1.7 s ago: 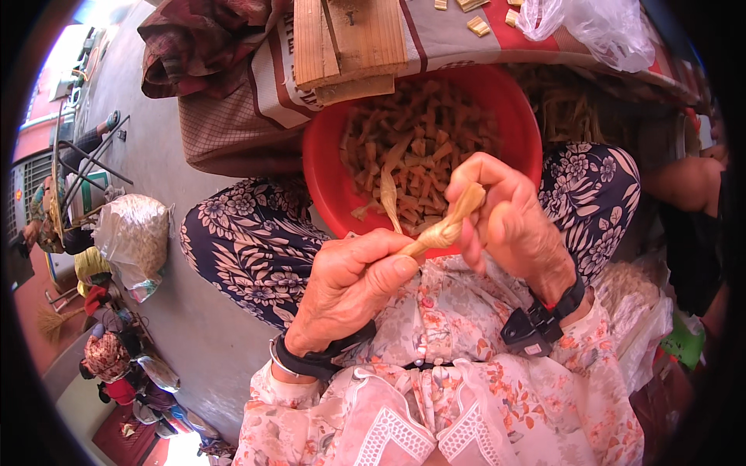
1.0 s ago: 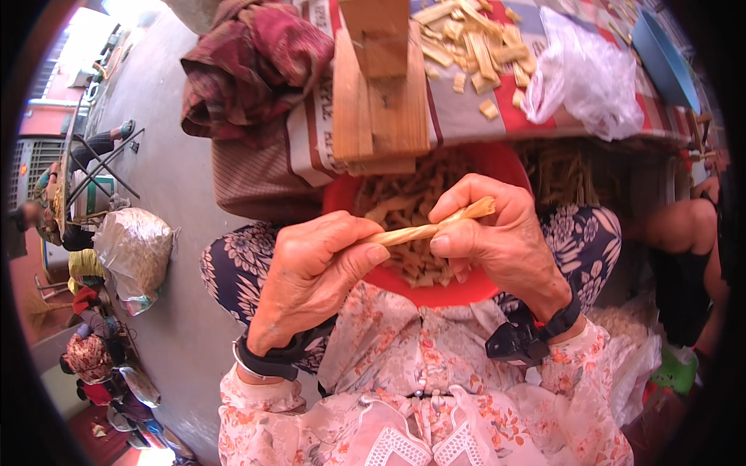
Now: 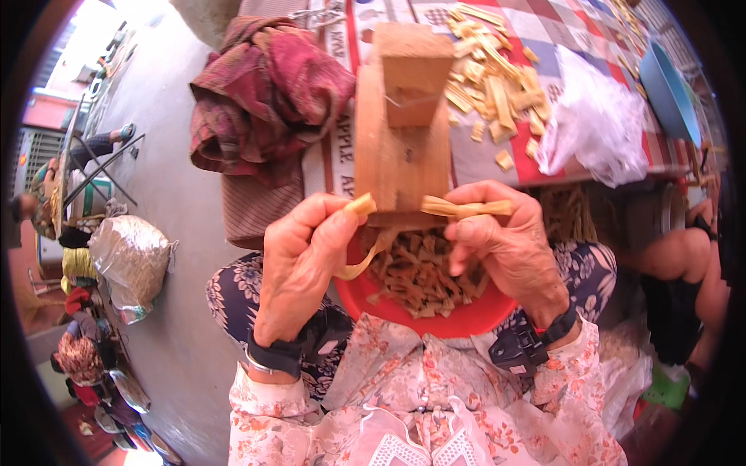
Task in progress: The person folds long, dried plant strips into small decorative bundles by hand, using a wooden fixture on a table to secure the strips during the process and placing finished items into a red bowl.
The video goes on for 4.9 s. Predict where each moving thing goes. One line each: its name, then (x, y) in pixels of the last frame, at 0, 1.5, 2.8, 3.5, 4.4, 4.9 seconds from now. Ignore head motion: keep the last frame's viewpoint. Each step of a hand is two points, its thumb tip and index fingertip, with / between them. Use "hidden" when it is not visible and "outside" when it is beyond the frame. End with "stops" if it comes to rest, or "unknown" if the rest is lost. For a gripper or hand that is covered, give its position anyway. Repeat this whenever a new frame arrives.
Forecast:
long pale yellow dried strip: (359, 210) (446, 286) (429, 305) (427, 290) (445, 319) (437, 331)
left hand: (348, 213)/(363, 215) (441, 311)/(450, 306) (435, 309)/(435, 299) (431, 293)/(435, 286) (439, 319)/(440, 324) (423, 337)/(425, 324)
right hand: (460, 221)/(450, 202) (453, 318)/(454, 298) (452, 312)/(447, 293) (447, 298)/(456, 296) (449, 339)/(450, 345) (476, 310)/(498, 330)

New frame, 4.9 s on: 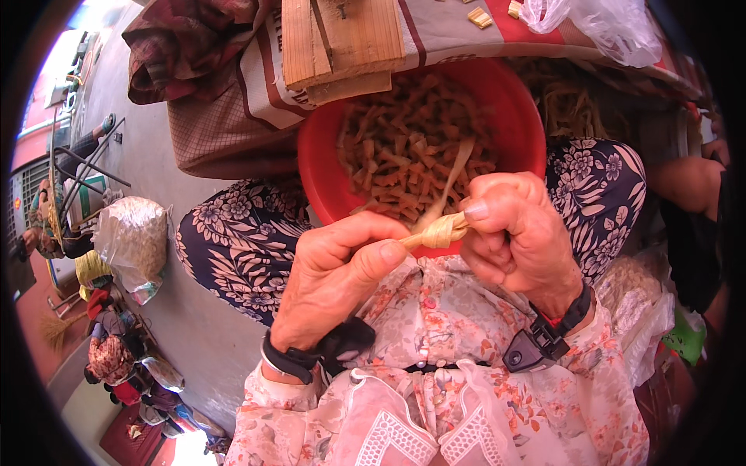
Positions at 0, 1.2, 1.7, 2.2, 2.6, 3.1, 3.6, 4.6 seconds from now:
long pale yellow dried strip: (422, 236) (424, 238) (338, 82) (331, 54) (357, 234) (447, 262) (449, 309) (421, 174)
small knotted strip bundle: hidden (479, 195) (449, 43) (421, 21) (474, 120) hidden hidden hidden
left hand: (403, 245)/(408, 229) (424, 252)/(421, 245) (316, 106)/(312, 100) (312, 63)/(312, 74) (236, 275)/(264, 288) (434, 260)/(420, 253) (426, 313)/(432, 300) (419, 203)/(426, 195)
right hand: (471, 201)/(507, 232) (443, 233)/(451, 223) (401, 64)/(409, 55) (382, 39)/(391, 38) (480, 136)/(462, 92) (503, 224)/(487, 208) (467, 310)/(455, 319) (422, 214)/(413, 183)

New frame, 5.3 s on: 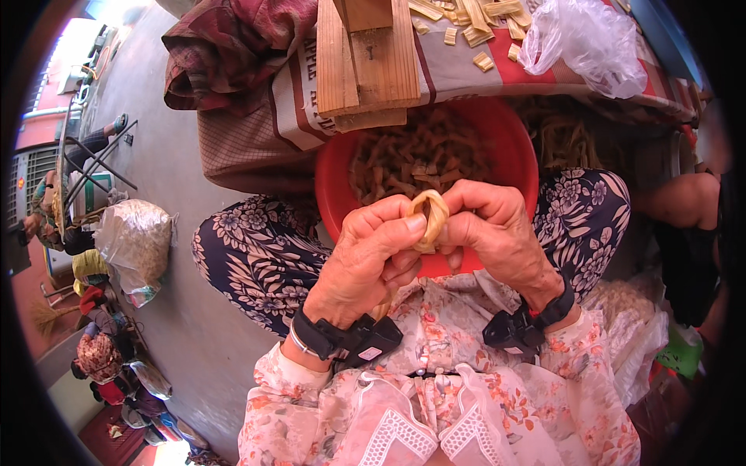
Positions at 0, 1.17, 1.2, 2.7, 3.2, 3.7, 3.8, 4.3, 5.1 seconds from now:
long pale yellow dried strip: (428, 217) (415, 213) (415, 212) (455, 245) (453, 252) (440, 248) (429, 247) (360, 76) (353, 173)
small knotted strip bundle: hidden hidden hidden hidden hidden (488, 212) (487, 208) (435, 52) (455, 130)
left hand: (414, 217)/(426, 220) (416, 212)/(422, 223) (416, 210)/(421, 222) (469, 264)/(467, 239) (452, 271)/(454, 262) (435, 257)/(436, 265) (417, 248)/(421, 256) (338, 89)/(336, 90) (336, 169)/(357, 170)
right hand: (441, 222)/(436, 226) (436, 223)/(445, 218) (434, 223)/(442, 219) (474, 229)/(493, 255) (464, 220)/(483, 243) (454, 249)/(462, 235) (449, 236)/(462, 230) (406, 70)/(409, 56) (447, 142)/(441, 121)

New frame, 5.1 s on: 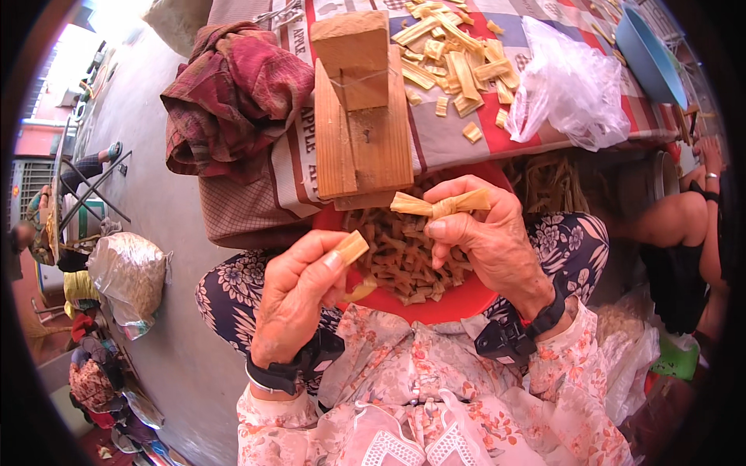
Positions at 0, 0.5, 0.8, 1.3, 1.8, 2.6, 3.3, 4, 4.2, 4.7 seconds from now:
long pale yellow dried strip: (351, 249) (395, 285) (434, 306) (440, 321) (426, 251) (406, 273) (409, 294) (415, 272) (420, 281) (434, 285)
small knotted strip bundle: (442, 206) (449, 262) hidden hidden hidden hidden hidden hidden hidden hidden
left hand: (336, 249)/(354, 245) (389, 295)/(394, 295) (420, 313)/(411, 308) (409, 309)/(415, 299) (398, 282)/(397, 282) (389, 276)/(401, 283) (402, 298)/(413, 299) (407, 275)/(420, 277) (418, 284)/(427, 285) (427, 297)/(427, 296)
right hand: (434, 220)/(429, 197) (461, 267)/(458, 251) (446, 294)/(454, 307) (447, 309)/(432, 343) (482, 243)/(453, 240) (424, 298)/(421, 293) (427, 289)/(428, 282) (424, 289)/(428, 282) (435, 278)/(439, 282) (448, 249)/(457, 264)

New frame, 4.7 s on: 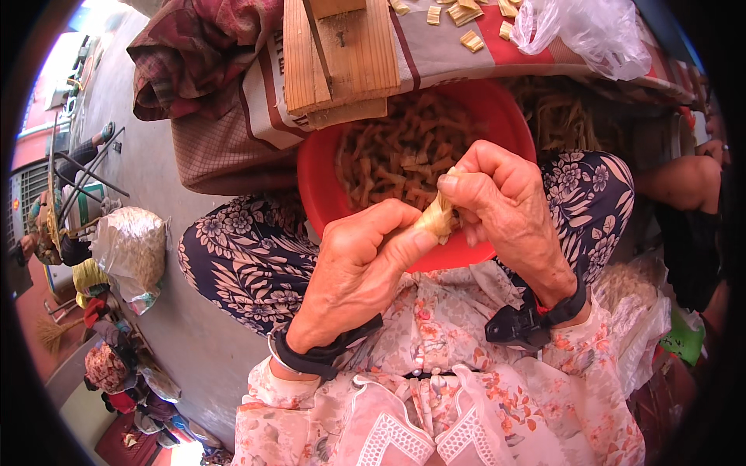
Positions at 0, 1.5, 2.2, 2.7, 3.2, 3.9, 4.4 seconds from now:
long pale yellow dried strip: (435, 219) (398, 220) (335, 91) (322, 59) (249, 123) (419, 248) (418, 231)
small knotted strip bundle: hidden (434, 189) (416, 59) (395, 27) (463, 52) hidden hidden
left hand: (427, 234)/(428, 234) (390, 219)/(400, 246) (297, 117)/(297, 124) (286, 68)/(293, 87) (247, 123)/(258, 148) (399, 252)/(403, 238) (377, 261)/(380, 256)
right hand: (451, 174)/(463, 194) (412, 207)/(411, 206) (386, 79)/(389, 66) (373, 41)/(377, 31) (442, 51)/(445, 57) (427, 222)/(425, 251) (484, 204)/(483, 241)

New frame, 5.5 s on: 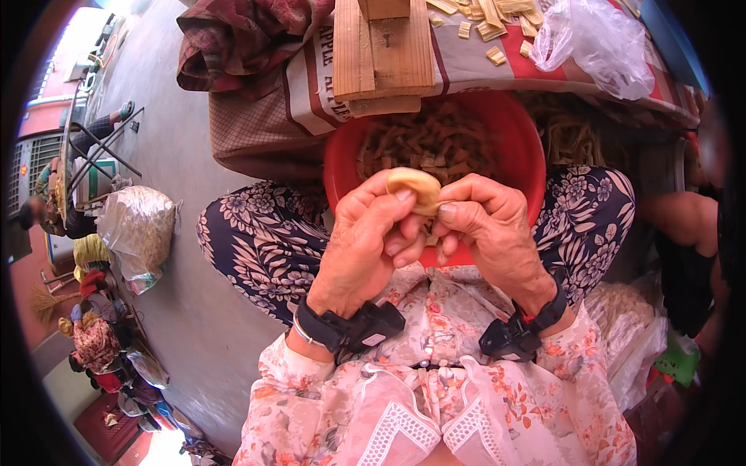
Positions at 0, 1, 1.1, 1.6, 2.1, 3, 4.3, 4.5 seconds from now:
long pale yellow dried strip: (416, 190) (437, 209) (437, 208) (437, 204) (460, 223) (451, 223) (406, 99) (392, 62)
left hand: (408, 194)/(427, 190) (435, 215)/(441, 205) (432, 212)/(438, 204) (430, 200)/(438, 217) (422, 235)/(427, 257) (434, 238)/(447, 245) (366, 110)/(363, 111) (355, 70)/(352, 76)
right hand: (444, 209)/(433, 208) (459, 201)/(449, 195) (456, 196)/(449, 195) (440, 218)/(451, 221) (482, 183)/(499, 201) (486, 210)/(473, 194) (431, 96)/(438, 87) (416, 59)/(426, 53)

